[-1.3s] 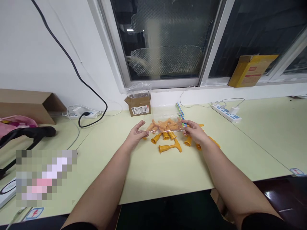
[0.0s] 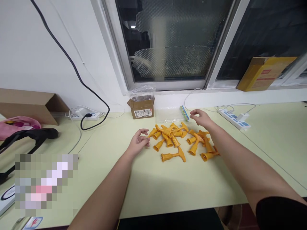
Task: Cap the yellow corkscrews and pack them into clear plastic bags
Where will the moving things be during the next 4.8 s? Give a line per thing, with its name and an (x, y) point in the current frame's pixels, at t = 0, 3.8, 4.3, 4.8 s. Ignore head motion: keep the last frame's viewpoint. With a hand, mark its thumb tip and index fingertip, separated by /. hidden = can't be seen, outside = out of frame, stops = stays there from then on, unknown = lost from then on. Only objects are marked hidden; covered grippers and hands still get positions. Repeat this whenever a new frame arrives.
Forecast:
yellow T-handle corkscrew: hidden (183, 133) (181, 133) (190, 140)
yellow corkscrew cap: hidden (187, 141) (187, 140) (173, 141)
right hand: (190, 117)/(190, 115) (183, 145)/(182, 132) (185, 142)/(186, 137) (189, 132)/(189, 134)

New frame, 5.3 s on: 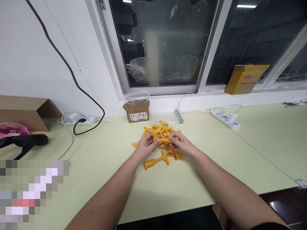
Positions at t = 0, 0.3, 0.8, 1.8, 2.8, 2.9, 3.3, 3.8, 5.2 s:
yellow T-handle corkscrew: (157, 137) (153, 136) (157, 140) (117, 134) (120, 137) stops
yellow corkscrew cap: (172, 139) (167, 139) (172, 142) (203, 127) (202, 131) stops
yellow T-handle corkscrew: (190, 149) (190, 149) (190, 149) (190, 149) (183, 142) (184, 137) (159, 134) (156, 140) (121, 134)
yellow corkscrew cap: (178, 155) (178, 155) (178, 155) (178, 155) (188, 161) (176, 152) (174, 144) (170, 143) (198, 134)
left hand: (161, 140)/(159, 137) (155, 136)/(151, 134) (158, 142)/(156, 144) (120, 136)/(114, 133) (119, 137)/(118, 132) (123, 132)/(123, 129) (163, 145)/(158, 141) (159, 140)/(156, 137) (124, 136)/(119, 137)
right hand: (168, 138)/(170, 140) (170, 146)/(166, 146) (168, 143)/(166, 142) (201, 129)/(203, 126) (181, 147)/(185, 145) (182, 139)/(184, 138) (173, 138)/(176, 140) (171, 141)/(173, 141) (198, 133)/(199, 130)

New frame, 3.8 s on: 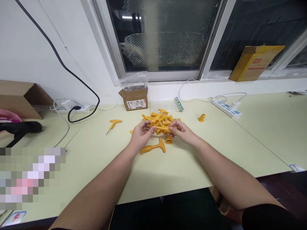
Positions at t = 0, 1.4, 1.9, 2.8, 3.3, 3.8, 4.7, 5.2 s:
yellow T-handle corkscrew: (153, 127) (118, 122) (120, 123) (119, 125) stops
yellow corkscrew cap: (169, 130) (198, 122) (202, 122) stops
yellow T-handle corkscrew: hidden (178, 123) (178, 123) (182, 116) (170, 131) (153, 123) stops
yellow corkscrew cap: hidden hidden (168, 124) (173, 123) (170, 152) (166, 135) (169, 130) (171, 128)
left hand: (157, 127)/(154, 124) (120, 124)/(116, 125) (120, 125)/(119, 126) (156, 133)/(159, 130) (172, 143)/(169, 136) (157, 128)/(154, 125) (152, 121)/(150, 125) (155, 124)/(153, 125)
right hand: (169, 128)/(171, 128) (198, 122)/(198, 118) (179, 125)/(178, 121) (181, 116)/(184, 116) (167, 130)/(170, 128) (165, 128)/(163, 133) (169, 131)/(165, 128) (167, 131)/(168, 127)

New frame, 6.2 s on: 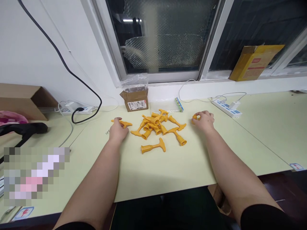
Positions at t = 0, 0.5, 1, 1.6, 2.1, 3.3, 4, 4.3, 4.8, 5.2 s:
yellow T-handle corkscrew: (180, 126) (180, 126) (182, 126) (168, 130) (154, 128) (101, 126) (102, 125) (105, 124) stops
yellow corkscrew cap: (172, 119) (172, 119) (175, 120) (181, 123) (170, 127) (192, 117) (193, 122) stops
yellow T-handle corkscrew: (174, 132) (174, 132) (174, 132) (174, 132) (174, 132) (174, 132) (174, 132) (176, 128) (175, 120) (161, 134)
yellow corkscrew cap: (181, 141) (181, 141) (181, 141) (181, 141) (181, 141) (181, 141) (181, 141) (183, 138) (184, 124) (177, 137)
left hand: (127, 130)/(122, 120) (127, 131)/(127, 127) (126, 128)/(126, 125) (164, 143)/(164, 129) (157, 128)/(151, 123) (107, 129)/(95, 124) (114, 126)/(106, 126) (120, 126)/(111, 127) (123, 120)/(120, 116) (166, 137)/(167, 129)
right hand: (193, 119)/(194, 116) (183, 121)/(181, 118) (180, 125)/(181, 125) (170, 127)/(174, 117) (171, 122)/(173, 126) (189, 119)/(190, 115) (182, 121)/(184, 120) (175, 131)/(179, 130) (179, 126)/(179, 123) (171, 132)/(172, 132)

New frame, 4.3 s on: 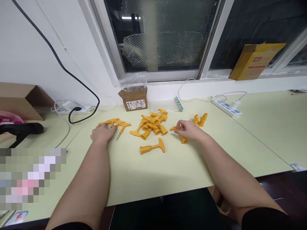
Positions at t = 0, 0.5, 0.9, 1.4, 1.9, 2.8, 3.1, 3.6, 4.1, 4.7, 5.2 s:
yellow T-handle corkscrew: (176, 129) (175, 120) (162, 134) (155, 134) (159, 137) (124, 126) (123, 124) (123, 124) (95, 133) (96, 137) (98, 142)
yellow corkscrew cap: (183, 139) (184, 124) (177, 139) (167, 141) (173, 140) (193, 124) (199, 121) (199, 129) (203, 122) (202, 126) (202, 126)
yellow corkscrew cap: (163, 130) (163, 130) (163, 130) (163, 130) (163, 130) (163, 130) (163, 130) (163, 130) (163, 130) (164, 131) (179, 119)
left hand: (118, 126)/(109, 127) (122, 120)/(118, 116) (165, 138)/(167, 130) (157, 130)/(158, 128) (157, 137)/(163, 130) (132, 122)/(128, 117) (129, 121)/(122, 118) (130, 123)/(124, 120) (104, 133)/(96, 129) (112, 137)/(104, 131) (140, 130)/(140, 122)
right hand: (174, 131)/(178, 130) (178, 126)/(179, 123) (170, 132)/(171, 132) (165, 137)/(164, 135) (169, 135)/(169, 133) (187, 121)/(188, 119) (195, 121)/(198, 120) (196, 125)/(202, 124) (197, 122)/(203, 120) (161, 136)/(161, 128) (180, 118)/(182, 118)

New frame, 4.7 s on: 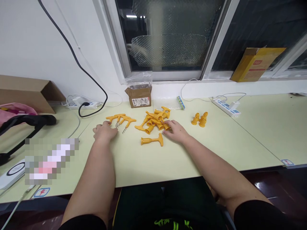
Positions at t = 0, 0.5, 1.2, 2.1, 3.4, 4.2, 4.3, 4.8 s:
yellow T-handle corkscrew: hidden (173, 107) (152, 127) hidden (116, 134) stops
yellow corkscrew cap: (166, 127) (181, 116) (168, 125) (193, 125) stops
yellow T-handle corkscrew: (160, 140) (160, 140) (160, 140) (160, 140) (169, 134) (166, 129) (163, 128) (156, 124)
yellow corkscrew cap: (146, 141) (146, 141) (146, 141) (146, 141) (157, 137) (176, 121) (175, 122) (173, 124)
left hand: (118, 130)/(111, 125) (145, 124)/(145, 117) (152, 122)/(149, 120) unknown
right hand: (164, 131)/(164, 124) (182, 115)/(184, 115) (172, 130)/(173, 129) (193, 126)/(194, 122) (169, 138)/(168, 136) (168, 125)/(170, 126) (174, 118)/(174, 123) (170, 125)/(172, 124)

